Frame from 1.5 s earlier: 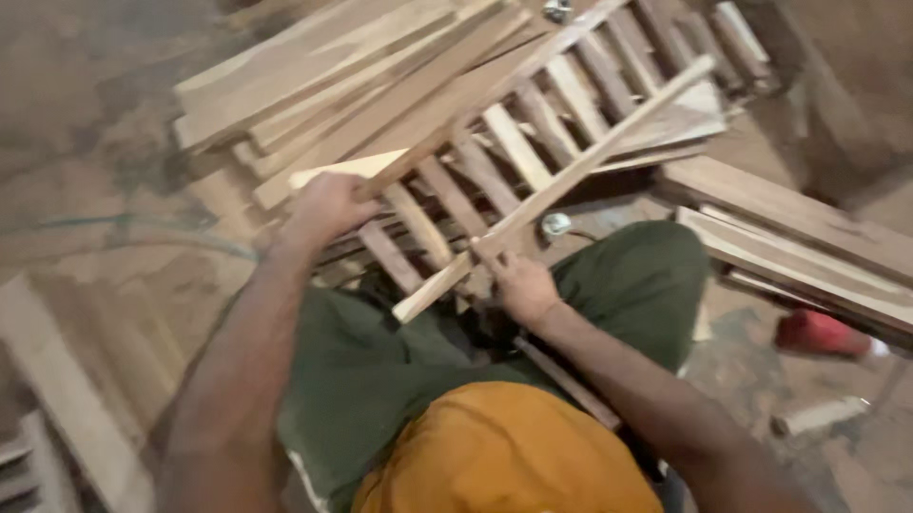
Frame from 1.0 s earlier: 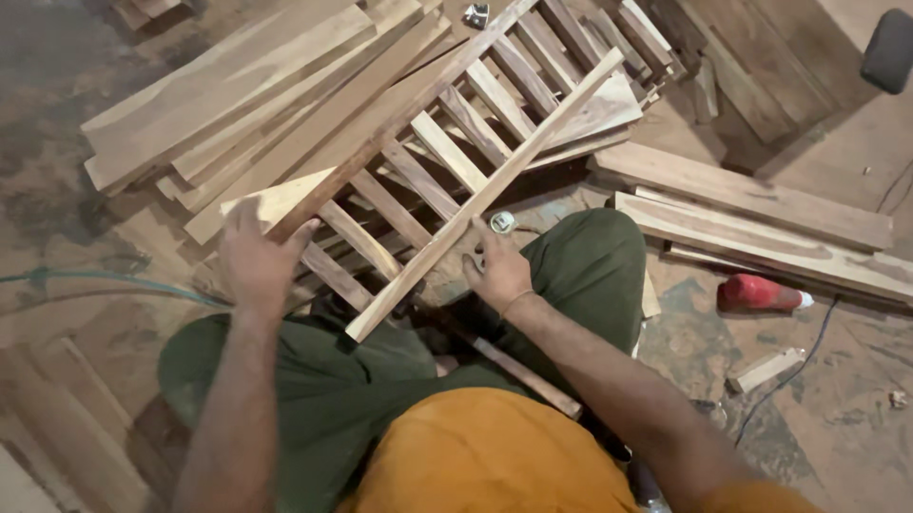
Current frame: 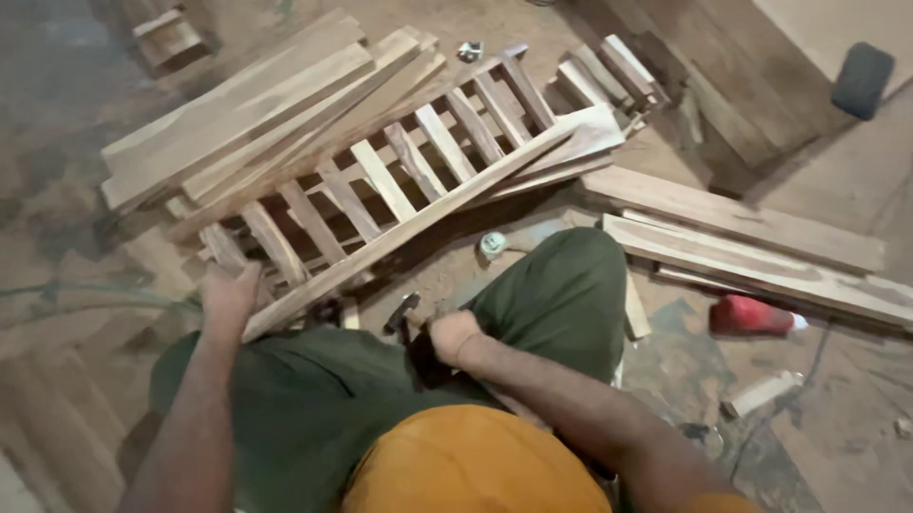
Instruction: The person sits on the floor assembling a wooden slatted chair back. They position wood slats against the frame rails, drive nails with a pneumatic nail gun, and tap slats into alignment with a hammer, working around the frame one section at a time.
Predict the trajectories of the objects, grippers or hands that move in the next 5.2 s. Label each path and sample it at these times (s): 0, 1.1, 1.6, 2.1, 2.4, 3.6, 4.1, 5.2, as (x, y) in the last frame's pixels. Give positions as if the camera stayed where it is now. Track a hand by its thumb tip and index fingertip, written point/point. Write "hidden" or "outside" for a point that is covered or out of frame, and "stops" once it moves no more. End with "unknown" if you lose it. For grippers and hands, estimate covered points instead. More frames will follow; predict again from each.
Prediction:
wooden slatted chair back frame: (384, 185) (380, 173) (378, 171) (377, 164) (382, 165) (381, 173) stops
hammer with long wooden handle: (482, 368) (521, 314) (473, 249) (474, 248) (475, 237) (502, 243) (494, 240) (549, 243)
left hand: (266, 254)/(255, 268) (348, 261)/(309, 209) (394, 236)/(333, 183) (425, 221)/(380, 158) (433, 214)/(387, 160) (425, 221)/(387, 160) (434, 220)/(387, 160) (425, 222)/(389, 163)
right hand: (433, 343)/(434, 334) (491, 272)/(489, 271) (457, 216)/(453, 185) (455, 221)/(450, 191) (461, 222)/(450, 190) (477, 224)/(471, 193) (468, 220)/(460, 193) (517, 236)/(524, 203)

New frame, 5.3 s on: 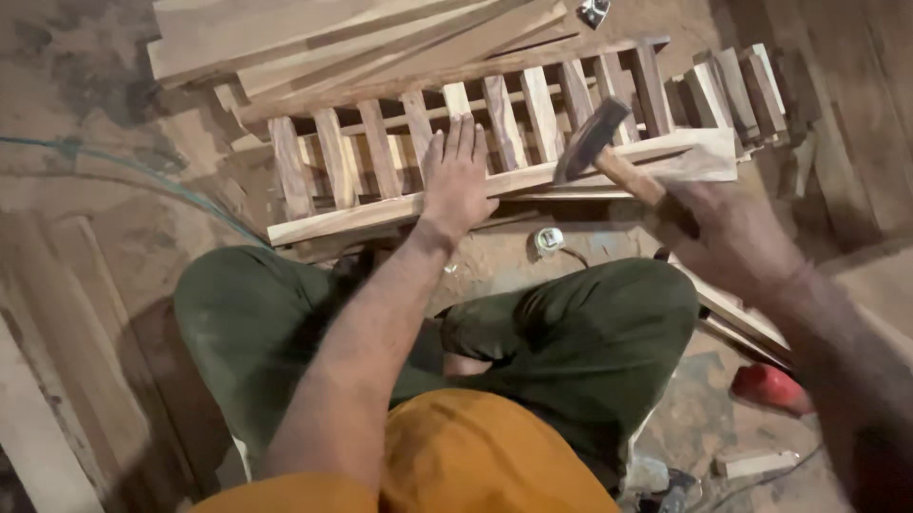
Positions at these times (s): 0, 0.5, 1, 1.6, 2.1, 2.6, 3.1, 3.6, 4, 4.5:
hammer with long wooden handle: (728, 242) (674, 164) (652, 132) (673, 149) (656, 183) (670, 156) (666, 135) (671, 138) (659, 152) (667, 182)
left hand: (494, 203)/(477, 126) (492, 204)/(476, 127) (489, 200)/(476, 127) (497, 207)/(477, 129) (474, 191)/(475, 133) (496, 209)/(477, 129) (481, 203)/(474, 135) (494, 209)/(475, 137) (496, 206)/(477, 129) (487, 208)/(473, 137)
right hand: (651, 226)/(655, 191) (599, 218)/(619, 185) (607, 165)/(617, 162) (599, 123)/(609, 150) (580, 196)/(585, 190) (590, 210)/(603, 185) (610, 189)/(603, 163) (612, 103)/(615, 108) (584, 139)/(600, 167) (589, 221)/(592, 198)

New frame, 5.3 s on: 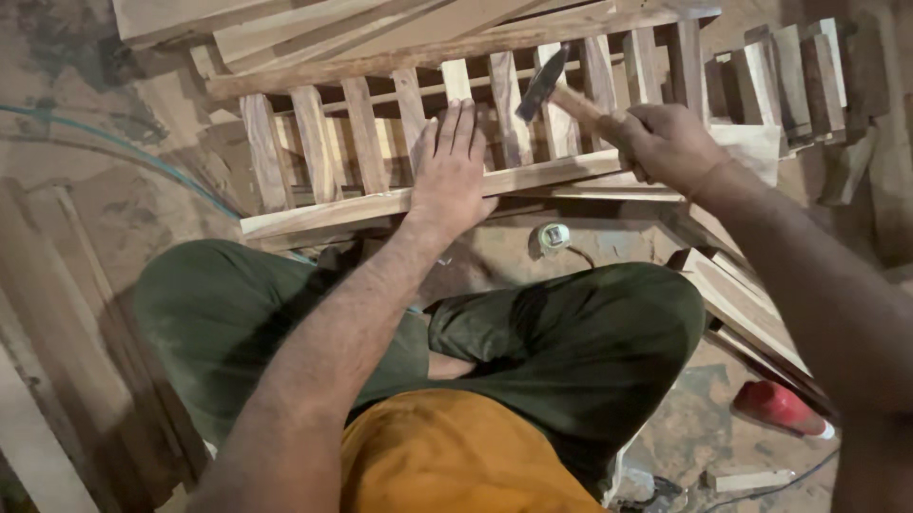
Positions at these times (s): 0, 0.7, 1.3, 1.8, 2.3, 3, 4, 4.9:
wooden slatted chair back frame: (462, 117) (463, 117) (463, 118) (462, 117) (462, 118) (463, 114) (386, 124) (386, 127)
hammer with long wooden handle: (688, 160) (681, 197) (697, 157) (683, 142) (718, 245) (681, 352) (700, 269) (691, 189)
left hand: (494, 202)/(477, 113) (472, 172)/(476, 113) (485, 198)/(474, 118) (491, 203)/(477, 116) (490, 203)/(481, 121) (499, 196)/(485, 165) (450, 180)/(424, 132) (469, 227)/(445, 152)
right hand: (615, 122)/(620, 142) (598, 225)/(598, 198) (630, 141)/(628, 137) (598, 146)/(597, 147) (646, 196)/(650, 193) (680, 303)/(678, 306) (633, 219)/(632, 213) (611, 168)/(622, 172)

